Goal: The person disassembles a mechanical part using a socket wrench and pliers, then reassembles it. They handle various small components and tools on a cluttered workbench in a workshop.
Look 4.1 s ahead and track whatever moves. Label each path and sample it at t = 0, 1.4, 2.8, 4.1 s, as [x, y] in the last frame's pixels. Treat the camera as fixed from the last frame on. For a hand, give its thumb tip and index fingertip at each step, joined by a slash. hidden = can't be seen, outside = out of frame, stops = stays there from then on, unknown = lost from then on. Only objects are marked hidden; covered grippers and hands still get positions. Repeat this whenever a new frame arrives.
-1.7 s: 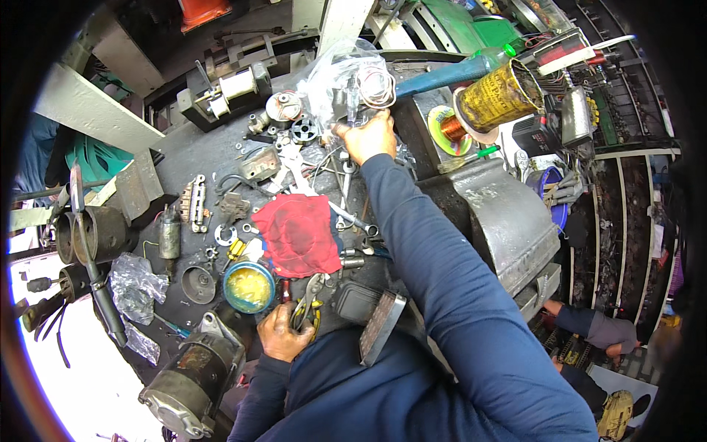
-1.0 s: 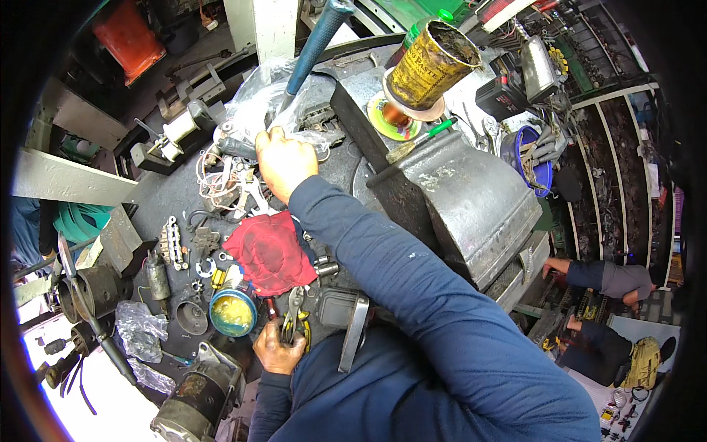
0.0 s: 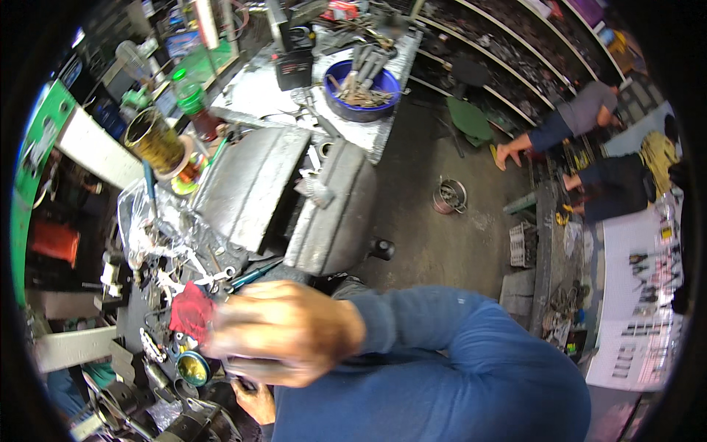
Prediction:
left hand: [257, 376]/[238, 370] [497, 220]/[494, 206] [512, 176]/[510, 176] [531, 173]/[526, 175]
right hand: [239, 371]/[216, 347] [541, 271]/[544, 274] [557, 266]/[556, 270] [591, 214]/[592, 213]

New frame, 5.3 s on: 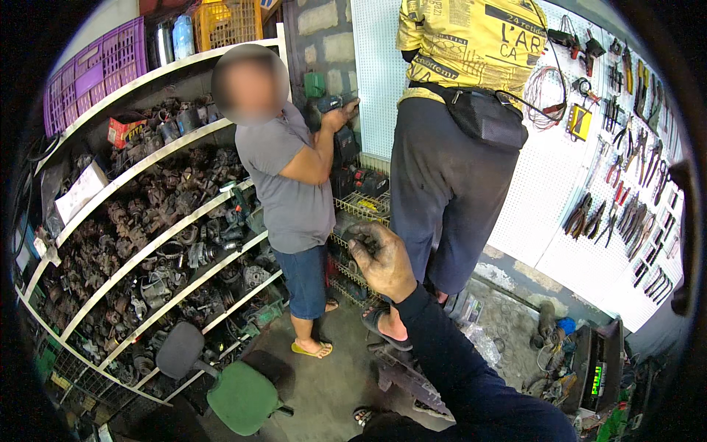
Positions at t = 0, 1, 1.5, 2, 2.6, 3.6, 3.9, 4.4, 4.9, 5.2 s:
cordless impact wrench: [328, 106] [328, 106] [328, 106] [328, 106] [290, 229] [261, 282] [233, 361] outside hidden hidden
left hand: outside outside outside outside outside [308, 360]/[269, 368] [269, 429]/[241, 439] unknown
right hand: [352, 244]/[354, 232] [332, 257]/[332, 247] [327, 314]/[328, 305] [336, 259]/[339, 247] [275, 238]/[279, 199] [252, 336]/[232, 299] outside/[207, 438] unknown

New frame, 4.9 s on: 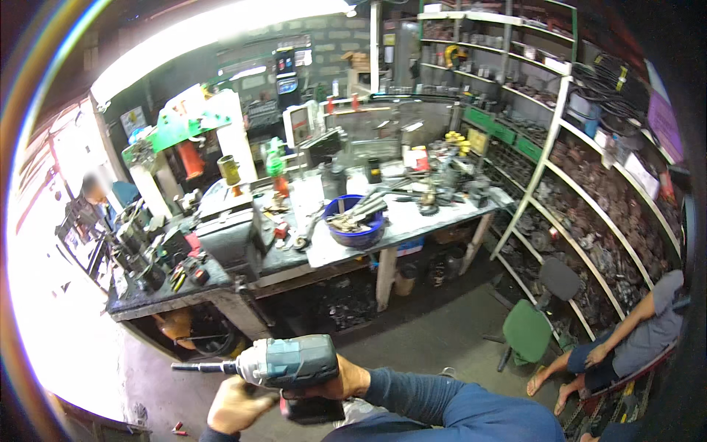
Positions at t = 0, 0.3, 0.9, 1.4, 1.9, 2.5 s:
cordless impact wrench: [289, 368] [162, 306] [131, 268] [138, 257] [146, 240] [150, 247]
small metal socket bit: hidden hidden [115, 271] [120, 249] [117, 236] [123, 232]
left hand: [279, 397]/[268, 368] [153, 368]/[158, 364] [109, 268]/[111, 261] [116, 246]/[118, 241] [114, 237]/[120, 230] [122, 234]/[124, 231]
right hand: [293, 395]/[277, 357] [218, 335]/[207, 313] [148, 291]/[153, 271] [152, 282]/[151, 261] [132, 262]/[140, 236] [131, 262]/[142, 244]

